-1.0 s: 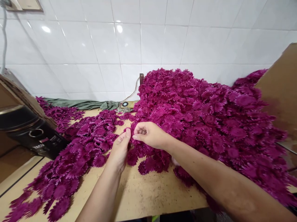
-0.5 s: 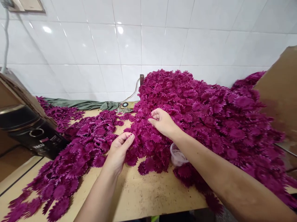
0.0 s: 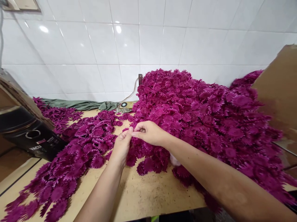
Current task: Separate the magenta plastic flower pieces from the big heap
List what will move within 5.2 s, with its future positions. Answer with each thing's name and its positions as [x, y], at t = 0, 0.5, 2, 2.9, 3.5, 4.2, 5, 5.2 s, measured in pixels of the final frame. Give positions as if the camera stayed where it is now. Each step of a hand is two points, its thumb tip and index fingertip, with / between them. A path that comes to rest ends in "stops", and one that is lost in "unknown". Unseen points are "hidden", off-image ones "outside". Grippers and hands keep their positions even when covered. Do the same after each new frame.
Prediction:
magenta flower piece stack: [129, 131] [127, 137] [134, 134] [134, 137] [124, 135] [135, 139] stops
left hand: [136, 129]/[138, 133] [127, 128]/[135, 131] [138, 134]/[138, 139] [137, 134]/[136, 143] [130, 139]/[126, 143] [141, 143]/[135, 142] [139, 138]/[138, 136] [141, 139]/[140, 139]
right hand: [131, 134]/[133, 136] [143, 122]/[142, 116] [135, 134]/[135, 134] [134, 140]/[137, 138] [158, 108]/[155, 108] [140, 135]/[143, 139] [134, 138]/[142, 142] [131, 138]/[146, 141]

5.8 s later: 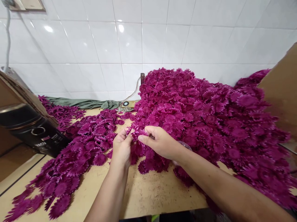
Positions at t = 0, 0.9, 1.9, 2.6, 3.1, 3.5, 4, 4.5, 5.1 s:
magenta flower piece stack: [132, 133] [145, 140] [139, 140] [133, 136] [91, 131] hidden hidden hidden hidden
magenta flower piece: hidden hidden hidden hidden [157, 125] [134, 132] [132, 131] [134, 129] [123, 117]
left hand: [139, 129]/[133, 130] [148, 139]/[149, 138] [139, 139]/[139, 138] [133, 137]/[131, 132] [101, 130]/[100, 130] [139, 133]/[136, 135] [138, 133]/[135, 132] [133, 132]/[131, 134] [121, 119]/[121, 123]
right hand: [138, 138]/[146, 142] [142, 129]/[154, 135] [143, 129]/[147, 139] [138, 136]/[141, 134] [154, 126]/[154, 128] [136, 134]/[140, 133] [132, 137]/[141, 133] [139, 131]/[141, 138] [144, 156]/[146, 170]

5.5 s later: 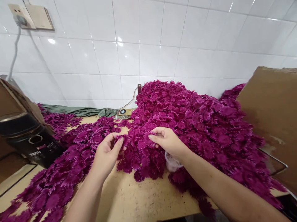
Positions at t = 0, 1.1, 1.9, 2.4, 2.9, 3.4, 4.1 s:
magenta flower piece: [120, 138] [132, 135] [132, 139] [133, 137] [128, 136] [131, 137] [132, 138]
left hand: [128, 138]/[125, 138] [134, 136]/[131, 139] [136, 140]/[135, 137] [138, 140]/[136, 139] [132, 135]/[131, 132] [134, 133]/[134, 130] [138, 141]/[133, 134]
right hand: [148, 135]/[149, 135] [137, 134]/[139, 129] [135, 138]/[137, 137] [133, 136]/[139, 134] [145, 125]/[145, 122] [130, 144]/[132, 140] [136, 138]/[137, 136]

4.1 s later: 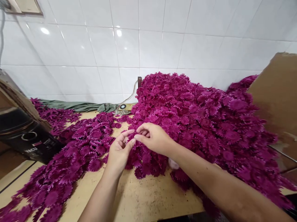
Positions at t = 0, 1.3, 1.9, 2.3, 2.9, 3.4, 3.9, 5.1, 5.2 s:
left hand: [138, 139]/[134, 130] [138, 141]/[133, 131] [135, 136]/[132, 130] [134, 134]/[132, 130] [108, 138]/[103, 127] [144, 140]/[141, 138] [140, 135]/[136, 142] [133, 139]/[131, 129] [134, 139]/[133, 130]
right hand: [137, 135]/[138, 133] [152, 121]/[152, 118] [136, 139]/[139, 140] [132, 142]/[136, 142] [162, 111]/[163, 113] [140, 133]/[145, 134] [135, 137]/[139, 133] [136, 129]/[134, 127] [132, 132]/[131, 129]

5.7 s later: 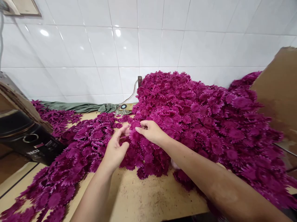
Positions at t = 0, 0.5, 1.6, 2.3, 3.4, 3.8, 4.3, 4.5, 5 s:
magenta flower piece: [135, 129] [133, 134] [110, 124] hidden hidden hidden hidden hidden hidden
left hand: [131, 140]/[129, 125] [139, 134]/[137, 129] [111, 121]/[110, 124] [134, 132]/[130, 129] [133, 130]/[128, 128] [127, 147]/[127, 142] [125, 144]/[127, 142] [124, 151]/[123, 145] [139, 169]/[140, 170]
right hand: [134, 129]/[141, 132] [134, 127]/[142, 133] [133, 137]/[141, 141] [136, 126]/[148, 133] [133, 134]/[133, 120] [156, 132]/[153, 131] [237, 185]/[227, 174] [247, 207]/[237, 195] [226, 215]/[218, 207]

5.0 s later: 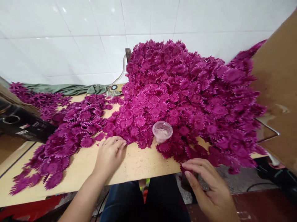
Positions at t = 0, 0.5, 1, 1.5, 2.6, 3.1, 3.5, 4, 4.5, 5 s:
magenta flower piece cluster: hidden [126, 152] [126, 148] [121, 149] [112, 150] [101, 146] [107, 147] [108, 147] [113, 146] [114, 146]
left hand: [124, 143]/[126, 144] [124, 146]/[122, 155] [122, 150]/[122, 143] [121, 148]/[121, 144] [107, 142]/[114, 137] [94, 141]/[96, 134] [107, 146]/[107, 143] [108, 148]/[108, 143] [112, 146]/[112, 140] [111, 141]/[116, 142]
right hand: [189, 174]/[183, 168] [121, 162]/[125, 153] [125, 148]/[124, 154] [125, 146]/[124, 155] [111, 149]/[119, 156] [106, 145]/[111, 149] [111, 146]/[114, 148] [108, 140]/[112, 149] [113, 143]/[116, 149] [112, 141]/[122, 149]

